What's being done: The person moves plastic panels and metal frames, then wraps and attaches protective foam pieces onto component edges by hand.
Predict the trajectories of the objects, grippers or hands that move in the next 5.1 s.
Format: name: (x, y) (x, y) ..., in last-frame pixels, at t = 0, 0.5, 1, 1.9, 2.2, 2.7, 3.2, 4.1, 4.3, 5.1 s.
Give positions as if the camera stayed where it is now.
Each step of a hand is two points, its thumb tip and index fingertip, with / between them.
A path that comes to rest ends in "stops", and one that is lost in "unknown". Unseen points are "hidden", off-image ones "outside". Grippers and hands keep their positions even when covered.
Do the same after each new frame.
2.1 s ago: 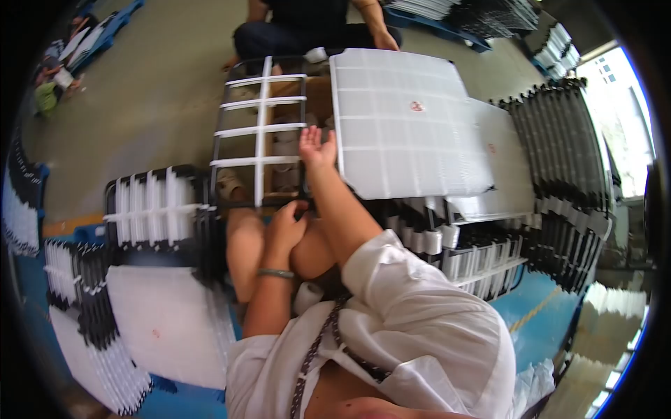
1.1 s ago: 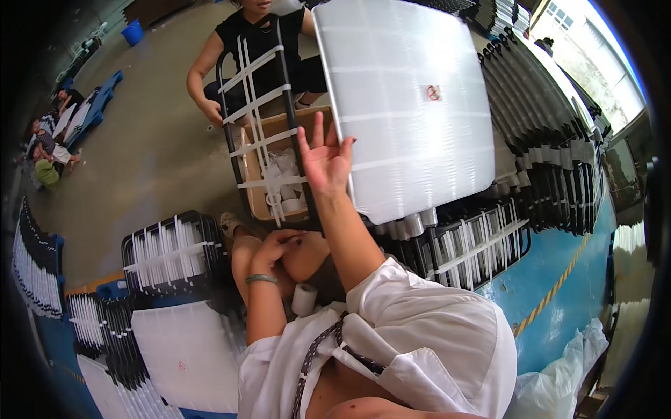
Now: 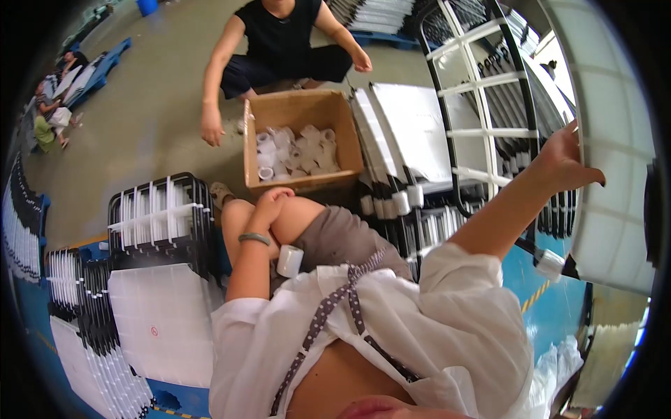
black folding frame with white panel: (592, 131) (581, 188) (499, 167) (427, 137) (426, 143) (431, 152) (432, 154) (443, 162) (445, 156) (440, 160)
left hand: (284, 195)/(290, 193) (289, 195)/(294, 194) (281, 196)/(284, 190) (284, 196)/(288, 191) (284, 196)/(289, 193) (288, 193)/(292, 191) (290, 181)/(293, 173) (408, 174)/(395, 153) (409, 177)/(394, 152) (405, 182)/(399, 157)
right hand: (608, 179)/(609, 142) (644, 243)/(640, 229) (567, 177)/(558, 169) (483, 141)/(486, 143) (431, 224)/(440, 206) (462, 266)/(473, 267) (472, 270)/(473, 269) (475, 269)/(478, 270) (468, 273)/(472, 272) (471, 277)/(478, 279)

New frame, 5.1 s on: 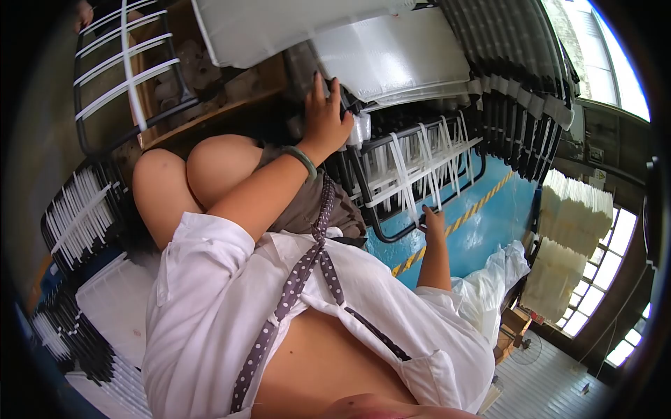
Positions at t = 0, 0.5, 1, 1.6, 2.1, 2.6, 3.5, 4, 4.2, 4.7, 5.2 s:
black folding frame with white panel: (396, 71) (411, 82) stops
black folding frame with white panel: (241, 26) (241, 26) (263, 39) (247, 12) (240, 17) (228, 32) (228, 32) (228, 32) (228, 32) (246, 44) (248, 44)
white foam strip: hidden hidden (114, 91) hidden hidden (170, 125) (191, 144) (186, 138) (183, 132) (193, 100) (202, 111)
left hand: (347, 113)/(338, 79) (295, 133)/(304, 105) (102, 94)/(106, 85) (100, 97)/(102, 89) (93, 109)/(94, 102) (67, 154)/(69, 145) (183, 147)/(185, 136) (197, 161)/(187, 113) (185, 137)/(168, 108) (184, 97)/(171, 87) (189, 114)/(191, 104)
right hand: (425, 208)/(432, 208) (278, 138)/(277, 112) (197, 53)/(200, 49) (203, 58)/(198, 67) (186, 41)/(185, 49) (190, 124)/(183, 115) (200, 115)/(197, 110) (193, 120)/(195, 113) (196, 113)/(193, 111) (221, 127)/(220, 131) (210, 129)/(216, 128)

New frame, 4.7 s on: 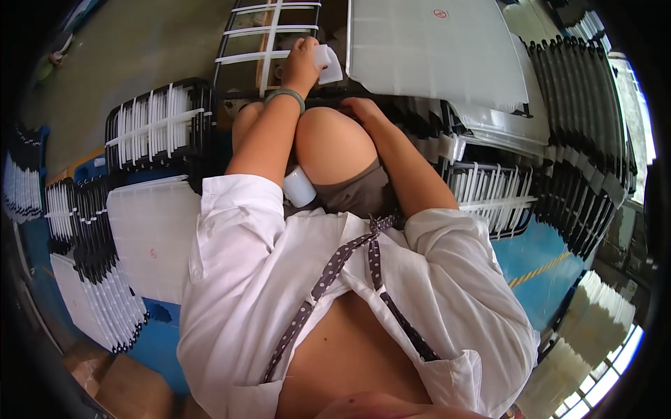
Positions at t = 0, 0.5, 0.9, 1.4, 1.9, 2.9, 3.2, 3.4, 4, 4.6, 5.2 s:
black folding frame with white panel: (388, 42) (387, 43) (386, 40) (386, 25) stops
white foam strip: (328, 65) (330, 79) (333, 83) (336, 77) (338, 92) (336, 93) (337, 90) (339, 92) (338, 95) stops
left hand: (321, 60)/(315, 45) (318, 76)/(323, 69) (333, 89)/(335, 81) (339, 82)/(340, 74) (342, 86)/(343, 81) (333, 98)/(339, 82) (334, 97)/(336, 83) (335, 96)/(335, 84) (335, 96)/(337, 83) (330, 95)/(337, 77) (328, 93)/(340, 83)
right hand: (341, 100)/(338, 104) (329, 99)/(332, 102) (343, 97)/(343, 101) (345, 101)/(347, 95) (325, 108)/(329, 104) (325, 106)/(329, 111) (326, 112)/(326, 110) (329, 109)/(326, 110) (331, 107)/(325, 109) (334, 104)/(328, 104) (337, 99)/(333, 102)

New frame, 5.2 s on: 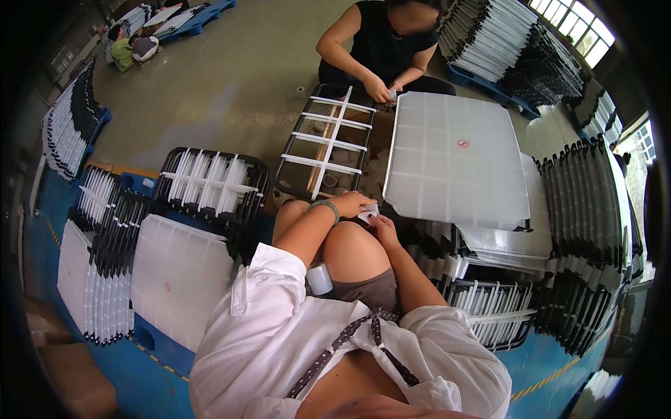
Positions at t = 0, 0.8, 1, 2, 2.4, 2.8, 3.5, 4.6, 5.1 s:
black folding frame with white panel: (417, 155) (415, 156) (415, 155) (416, 153) (417, 152) (416, 154) (422, 169) (418, 195) (418, 198)
roll of clear wrapping film: (320, 279) (320, 279) (320, 279) (320, 279) (321, 277) (317, 280) (387, 206) (378, 206) (375, 208)
left hand: (363, 209)/(374, 203) (364, 218)/(371, 209) (362, 215)/(366, 208) (369, 199)/(368, 195) (370, 201)/(367, 200) (372, 200)/(370, 199) (363, 195)/(367, 199) (368, 203)/(367, 200) (368, 206)/(364, 204)
right hand: (369, 216)/(365, 218) (373, 211)/(363, 211) (371, 210)/(364, 213) (379, 211)/(372, 221) (335, 294)/(323, 285) (328, 288)/(309, 267) (385, 210)/(396, 199) (364, 217)/(387, 202) (364, 216)/(384, 203)

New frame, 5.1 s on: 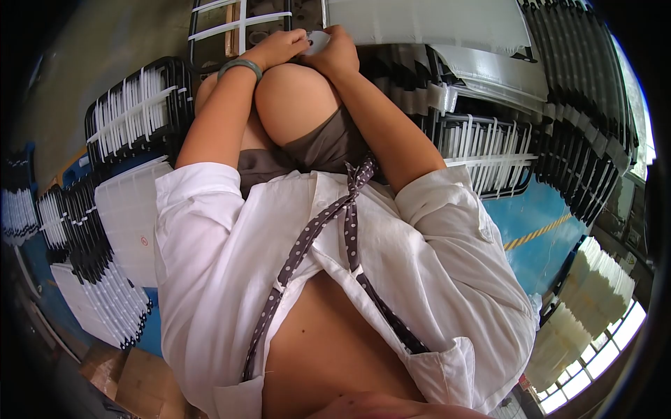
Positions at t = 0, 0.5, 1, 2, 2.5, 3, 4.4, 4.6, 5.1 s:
black folding frame with white panel: (372, 19) (370, 19) (365, 20) outside outside stops
roll of clear wrapping film: (317, 43) (325, 47) (322, 55) (322, 70) (318, 68) (323, 67) (307, 43) (308, 43) (297, 32)
left hand: (305, 42)/(301, 42) (302, 30)/(298, 33) (301, 27)/(295, 32) (301, 39)/(302, 36) (294, 42)/(304, 43) (294, 61)/(299, 45) (293, 51)/(297, 34) (292, 51)/(295, 36) (281, 36)/(286, 16)
right hand: (303, 55)/(327, 33) (310, 62)/(339, 42) (316, 45)/(316, 54) (317, 72)/(318, 67) (319, 72)/(318, 63) (317, 68)/(318, 57) (303, 57)/(297, 55) (307, 64)/(300, 61) (308, 62)/(299, 55)

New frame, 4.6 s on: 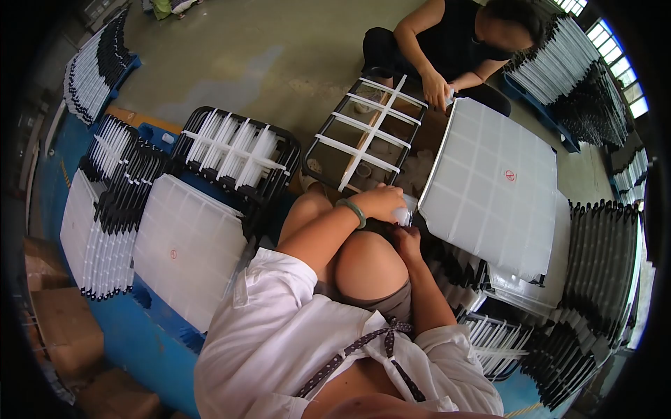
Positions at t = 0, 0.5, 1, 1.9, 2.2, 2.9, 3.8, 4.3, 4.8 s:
black folding frame with white panel: (457, 171) (456, 172) (458, 172) (457, 174) (459, 174) (461, 184) (456, 201) (456, 174) (454, 175)
white foam strip: (397, 219) (397, 219) (397, 219) (392, 220) (401, 219) hidden (390, 230) (391, 233) (392, 237)
roll of clear wrapping film: (404, 215) (402, 201) (403, 201) (401, 202) (395, 206) (394, 231) (396, 215) (401, 221) (404, 218)
left hand: (393, 221)/(400, 209) (392, 203)/(403, 188) (394, 209)/(413, 189) (396, 215)/(405, 199) (389, 220)/(399, 206) (381, 241)/(395, 223) (382, 238)/(404, 203) (386, 239)/(399, 214) (394, 236)/(405, 210)
right hand: (394, 232)/(390, 225) (396, 231)/(393, 220) (397, 231)/(398, 228) (397, 218)/(401, 212) (399, 216)/(404, 212) (405, 229)/(397, 226) (391, 238)/(409, 216) (403, 224)/(408, 219) (397, 229)/(408, 221)

